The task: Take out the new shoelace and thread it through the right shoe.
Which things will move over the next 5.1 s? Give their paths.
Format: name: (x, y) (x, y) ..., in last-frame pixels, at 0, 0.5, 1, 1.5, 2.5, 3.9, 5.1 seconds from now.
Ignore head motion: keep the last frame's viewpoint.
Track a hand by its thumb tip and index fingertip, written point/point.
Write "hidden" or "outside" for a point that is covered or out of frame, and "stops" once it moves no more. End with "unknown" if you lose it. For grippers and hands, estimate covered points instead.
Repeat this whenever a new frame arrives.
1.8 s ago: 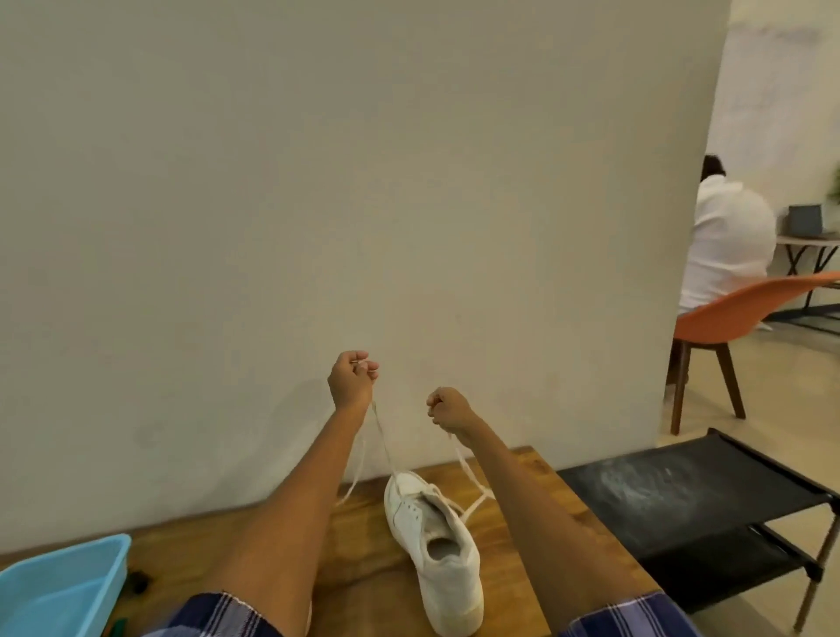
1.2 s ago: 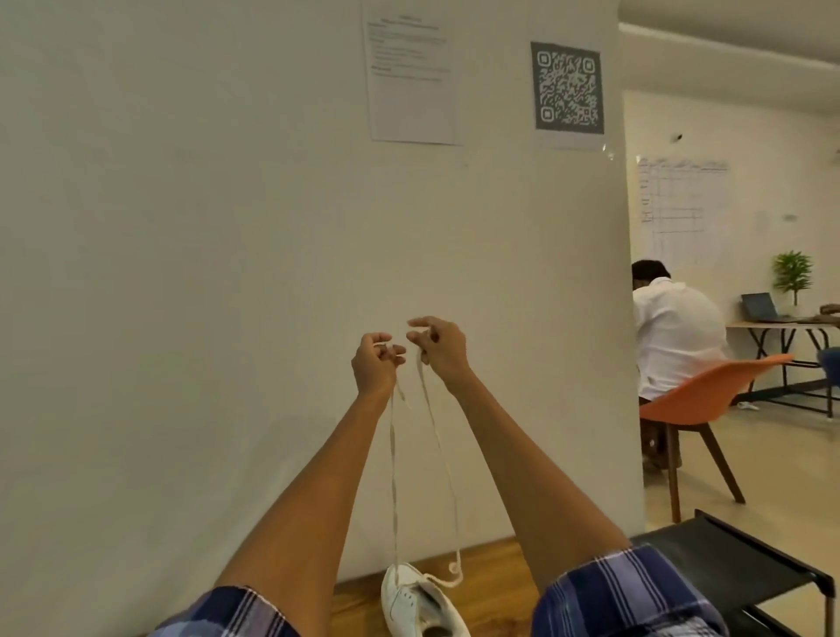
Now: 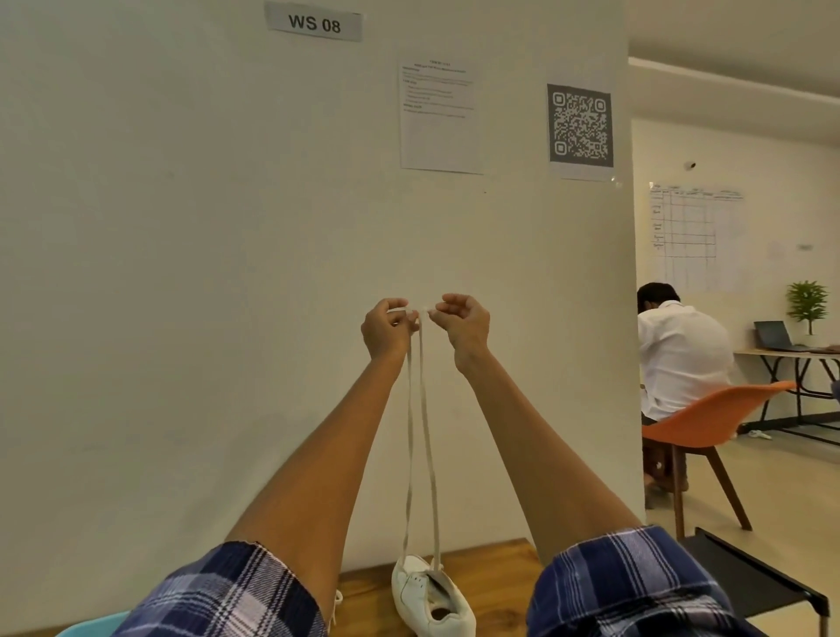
white shoelace: (423, 440) (478, 445) (388, 584) (415, 575) (411, 575) (391, 569) (441, 428)
white sneaker: (432, 602) (432, 602) (432, 602) (436, 593) (434, 598) (427, 584) (427, 584)
left hand: (410, 314)/(405, 306) (421, 324)/(414, 318) (330, 374)/(341, 360) (403, 557)/(390, 567) (374, 582)/(375, 592) (392, 502)/(386, 509) (388, 254)/(402, 255)
right hand: (432, 317)/(443, 301) (463, 303)/(474, 300) (538, 383)/(533, 368) (423, 564)/(446, 568) (424, 571)/(440, 579) (421, 498)/(420, 491) (459, 280)/(457, 284)

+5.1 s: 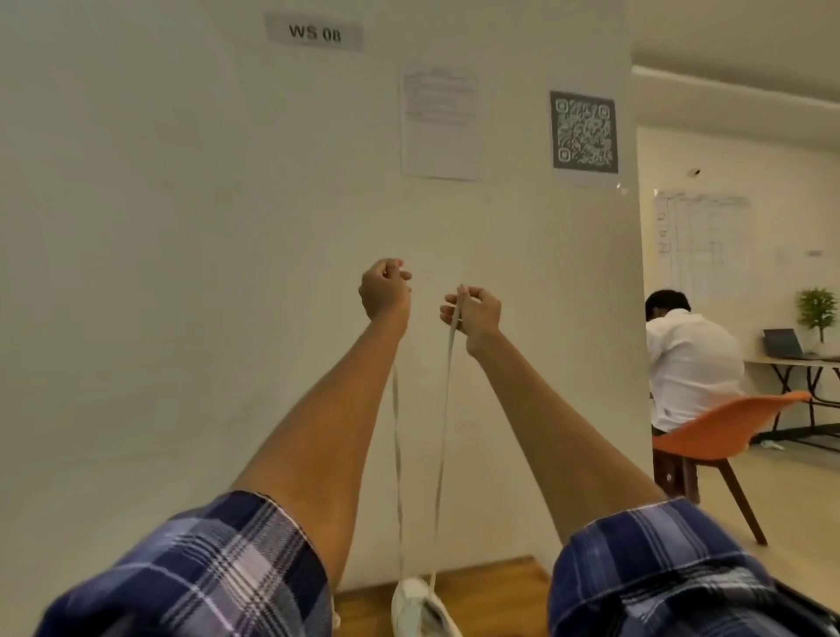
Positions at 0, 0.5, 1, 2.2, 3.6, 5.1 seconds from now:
white shoelace: (442, 447) (393, 621) (420, 605) (436, 438) (424, 421) outside
white sneaker: (423, 613) (423, 613) outside (421, 608) (421, 608) outside
left hand: (387, 265)/(402, 266) (384, 515)/(388, 516) (412, 599)/(400, 610) (424, 311)/(432, 309) (421, 264)/(425, 261) (419, 592)/(408, 604)
right hand: (461, 291)/(459, 295) (459, 524)/(450, 531) (439, 597)/(440, 606) (436, 312)/(433, 316) (432, 264)/(426, 269) (431, 602)/(425, 605)

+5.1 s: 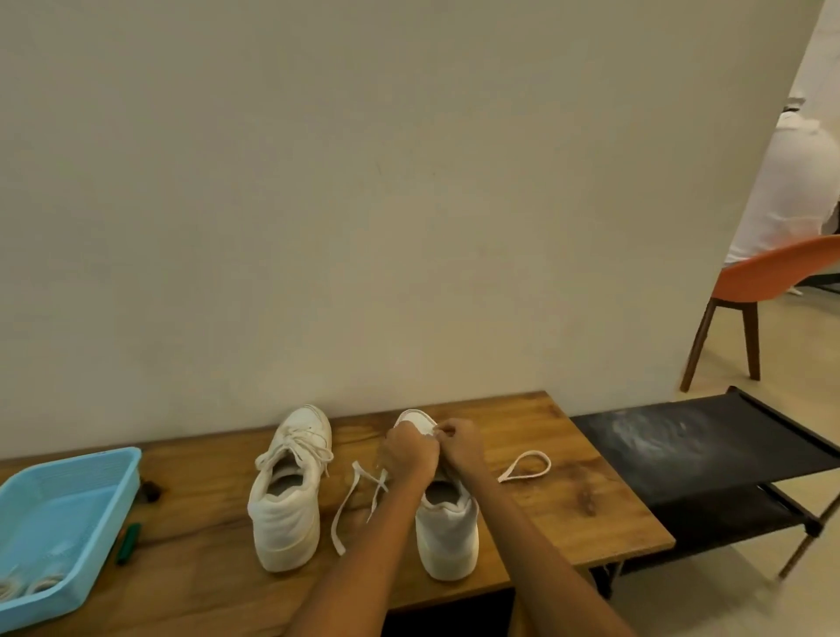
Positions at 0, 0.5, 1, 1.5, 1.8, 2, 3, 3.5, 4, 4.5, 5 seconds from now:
white shoelace: (381, 479) (377, 479) (421, 438) (418, 439) (416, 440) (416, 441) (422, 441) (429, 440) (416, 440) (406, 447) (404, 448)
left hand: (423, 428)/(410, 436) (431, 427)/(414, 438) (405, 443)/(411, 447) (406, 445)/(414, 446) (406, 444)/(414, 445) (405, 443)/(411, 440) (412, 428)/(409, 443) (403, 431)/(411, 442) (393, 421)/(403, 441) (389, 405)/(394, 426) (382, 411)/(394, 416)
right hand: (436, 436)/(429, 438) (450, 427)/(441, 426) (442, 435)/(435, 435) (434, 438)/(427, 440) (433, 440)/(426, 442) (434, 443)/(424, 445) (426, 432)/(417, 431) (432, 436)/(430, 432) (427, 444)/(443, 457) (421, 451)/(443, 463) (426, 451)/(444, 465)

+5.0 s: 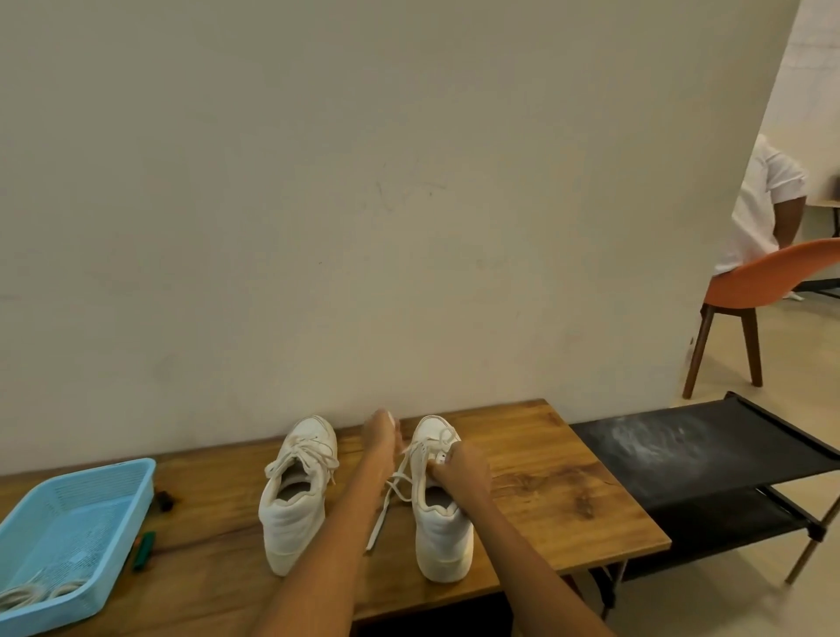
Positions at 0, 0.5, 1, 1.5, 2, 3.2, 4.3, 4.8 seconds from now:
white shoelace: (407, 454) (405, 449) (407, 460) (411, 455) (398, 456) (408, 459) (409, 477) (389, 492)
left hand: (386, 419)/(397, 423) (356, 413)/(372, 408) (402, 465)/(399, 481) (406, 435)/(405, 425) (394, 422)/(394, 401) (397, 387)/(380, 392) (438, 402)/(439, 408) (434, 436)/(439, 441)
right hand: (428, 457)/(446, 470) (429, 454)/(447, 469) (449, 443)/(456, 454) (443, 441)/(451, 455) (442, 443)/(453, 457) (472, 343)/(468, 349) (459, 400)/(456, 405) (445, 444)/(446, 452)

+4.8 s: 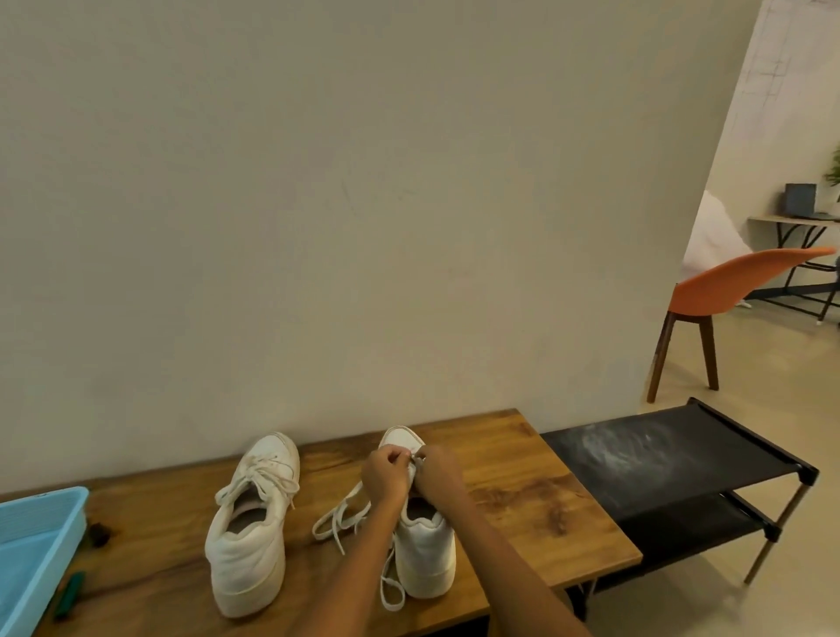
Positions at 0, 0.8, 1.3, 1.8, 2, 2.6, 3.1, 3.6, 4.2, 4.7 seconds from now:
white shoelace: (354, 515) (357, 511) (355, 514) (353, 517) (352, 513) (419, 453) (415, 459) (422, 456) (409, 458) (404, 462)
left hand: (403, 452)/(409, 457) (402, 454)/(402, 460) (402, 455)/(407, 461) (404, 451)/(406, 455) (401, 450)/(403, 448) (406, 459)/(388, 448) (401, 458)/(386, 448) (400, 459)/(380, 442) (392, 455)/(378, 462) (377, 462)/(368, 471)
right hand: (414, 460)/(415, 469) (432, 455)/(425, 452) (430, 457)/(422, 454) (421, 433)/(418, 461) (419, 456)/(417, 466) (447, 433)/(451, 455) (417, 453)/(422, 463) (429, 429)/(435, 425) (419, 453)/(426, 459) (432, 463)/(436, 473)

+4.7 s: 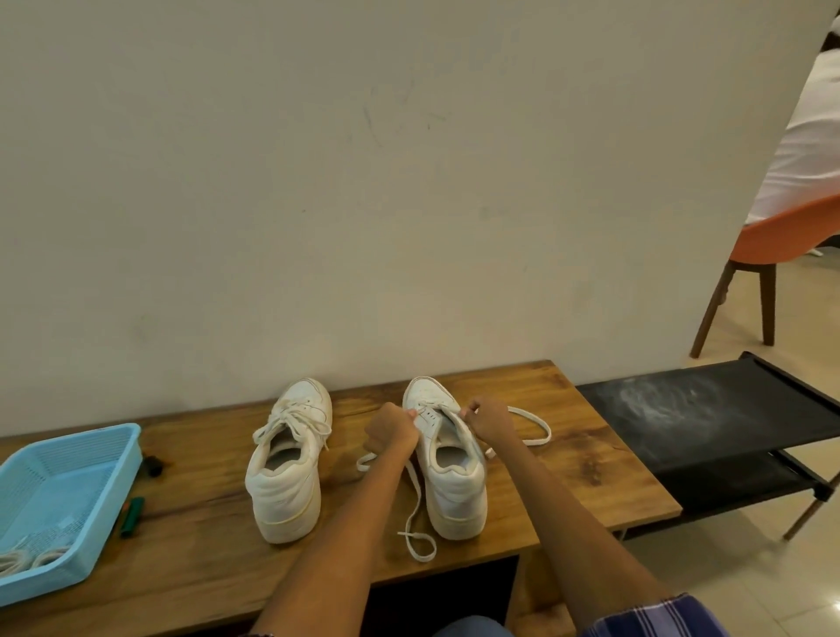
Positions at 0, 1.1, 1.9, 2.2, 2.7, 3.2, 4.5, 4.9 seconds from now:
white shoelace: (433, 410) (428, 410) (436, 410) (421, 413) (409, 445) (408, 447) (406, 480) (405, 487)
left hand: (406, 409)/(398, 418) (402, 411)/(414, 423) (418, 397)/(427, 417) (414, 406)/(418, 405) (414, 411)/(416, 428) (416, 408)/(414, 423) (393, 412)/(381, 404) (408, 399)/(406, 392)
right hand: (462, 411)/(466, 421) (437, 405)/(432, 403) (433, 408)/(427, 407) (434, 409)/(429, 406) (436, 410)/(445, 413) (439, 409)/(447, 412) (448, 403)/(456, 408) (445, 405)/(452, 407)

